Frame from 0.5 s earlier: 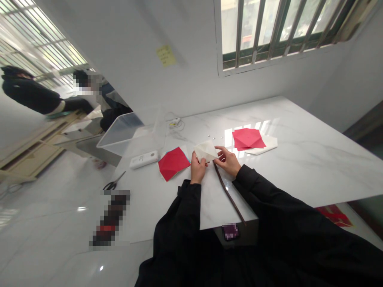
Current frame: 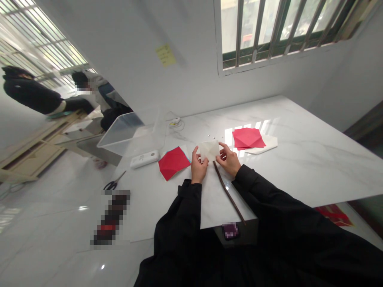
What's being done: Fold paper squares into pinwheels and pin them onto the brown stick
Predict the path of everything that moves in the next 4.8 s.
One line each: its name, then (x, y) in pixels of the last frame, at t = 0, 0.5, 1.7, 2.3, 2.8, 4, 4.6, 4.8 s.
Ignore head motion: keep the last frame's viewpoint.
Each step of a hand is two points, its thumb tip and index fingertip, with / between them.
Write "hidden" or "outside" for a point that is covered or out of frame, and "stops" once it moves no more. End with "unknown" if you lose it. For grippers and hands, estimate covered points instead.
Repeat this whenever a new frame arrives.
left hand: (208, 157)/(198, 146) (205, 155)/(203, 150) (201, 154)/(200, 152) (208, 161)/(204, 151) (202, 154)/(194, 147) (206, 158)/(203, 149) (202, 156)/(193, 145) (200, 155)/(201, 148)
right hand: (217, 157)/(218, 143) (214, 161)/(222, 137) (221, 152)/(217, 153) (224, 148)/(221, 147) (223, 155)/(216, 148) (223, 153)/(221, 140) (220, 156)/(217, 141) (219, 154)/(217, 142)

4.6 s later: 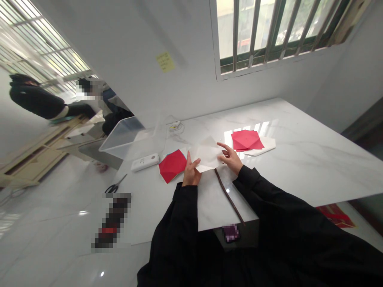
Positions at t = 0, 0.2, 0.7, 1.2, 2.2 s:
creased cream paper square: (208, 155) (207, 157) (210, 157) (214, 153) (148, 144)
left hand: (201, 158)/(193, 147) (199, 157)/(201, 150) (203, 158)/(203, 153) (208, 162)/(204, 151) (156, 153)/(151, 139)
right hand: (219, 158)/(217, 143) (218, 156)/(216, 144) (220, 155)/(215, 151) (223, 151)/(222, 142) (220, 148)/(219, 144)

